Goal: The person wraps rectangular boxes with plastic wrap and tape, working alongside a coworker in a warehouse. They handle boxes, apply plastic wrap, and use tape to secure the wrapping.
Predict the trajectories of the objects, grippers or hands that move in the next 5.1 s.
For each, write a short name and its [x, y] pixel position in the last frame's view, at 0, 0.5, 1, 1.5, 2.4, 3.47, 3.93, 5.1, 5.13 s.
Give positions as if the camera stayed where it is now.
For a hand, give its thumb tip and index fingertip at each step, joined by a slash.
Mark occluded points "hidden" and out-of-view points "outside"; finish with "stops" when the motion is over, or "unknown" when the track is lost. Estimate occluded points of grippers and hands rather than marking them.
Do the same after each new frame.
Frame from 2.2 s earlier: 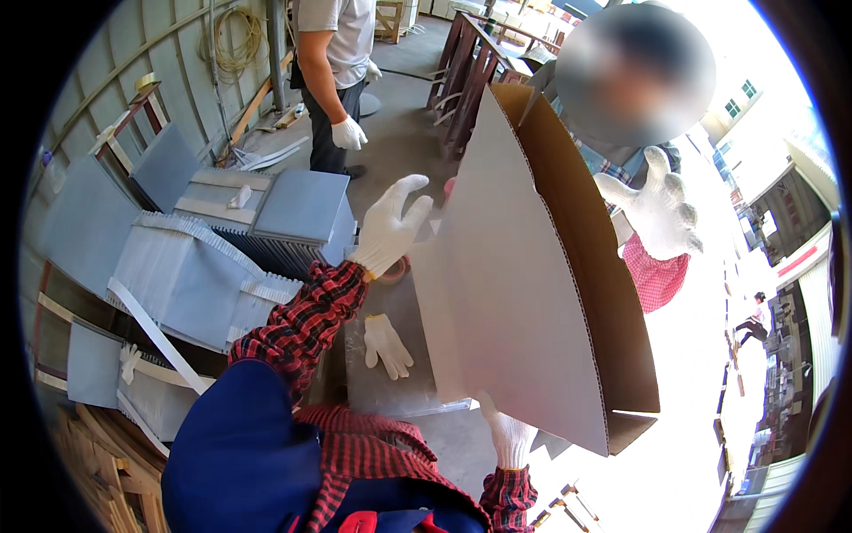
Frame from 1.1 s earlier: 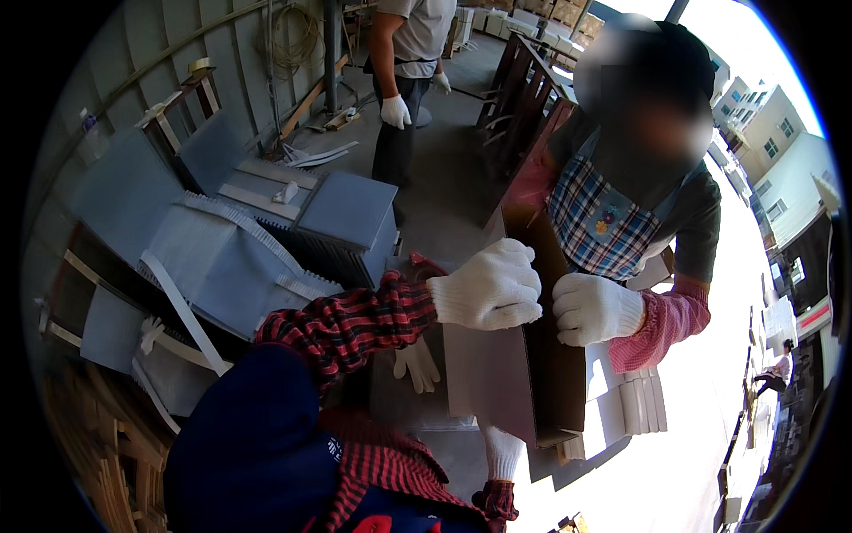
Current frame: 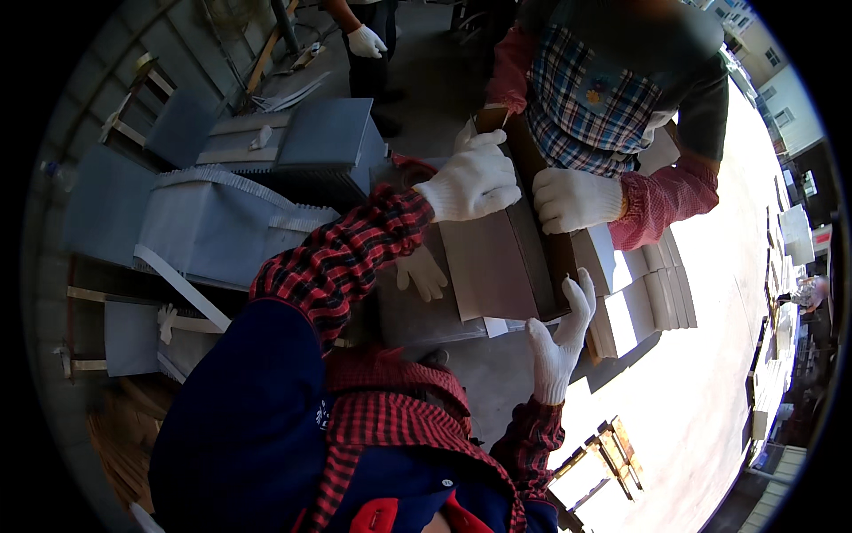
white cardboard box: [509, 253] [513, 243] [509, 244] [513, 246] [500, 260] [500, 227] [500, 227] [487, 232] [487, 232]
red tape dispenser: [413, 171] [413, 171] [413, 171] [413, 171] [413, 171] [406, 195] [430, 227] [520, 263] [512, 258]
left hand: [511, 196]/[502, 192] [494, 197]/[500, 171] [519, 210]/[523, 176] [516, 207]/[507, 175] [502, 223]/[544, 192] [311, 312]/[317, 303] [324, 197]/[352, 248] [458, 126]/[451, 142] [460, 118]/[453, 130]
right hand: [537, 317]/[578, 279] [547, 280]/[559, 266] [546, 302]/[548, 287] [543, 294]/[553, 270] [520, 302]/[529, 282] [418, 205]/[423, 197] [439, 244]/[445, 223] [539, 305]/[549, 258] [546, 307]/[554, 259]

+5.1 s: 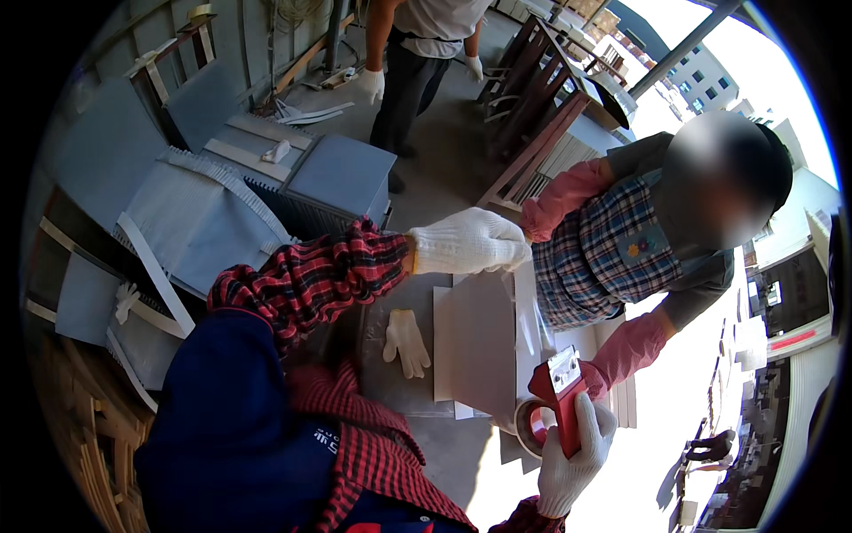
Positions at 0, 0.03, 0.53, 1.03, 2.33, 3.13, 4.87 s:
red tape dispenser: [552, 402] [545, 395] [529, 311] [534, 304] [553, 485] [528, 453] hidden
left hand: [525, 265]/[511, 273] [526, 255]/[512, 258] [513, 258]/[510, 260] [476, 295]/[477, 282] [501, 373]/[551, 369] [526, 419]/[547, 407] [464, 396]/[467, 421]
right hand: [547, 427]/[567, 395] [551, 429]/[570, 396] [523, 349]/[544, 327] [530, 339]/[546, 318] [516, 504]/[537, 479] [510, 463]/[517, 450] [536, 378]/[571, 358]

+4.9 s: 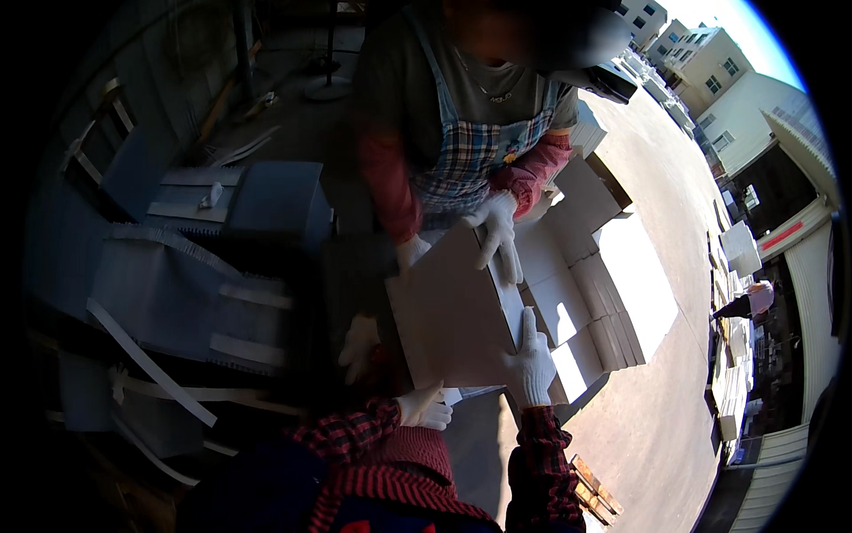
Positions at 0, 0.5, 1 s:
white cardboard box: [459, 313] [473, 307] [443, 319]
left hand: [442, 378]/[453, 402] [417, 373]/[434, 358] [427, 387]/[418, 378]
right hand: [497, 342]/[529, 310] [518, 332]/[537, 299] [507, 336]/[495, 335]

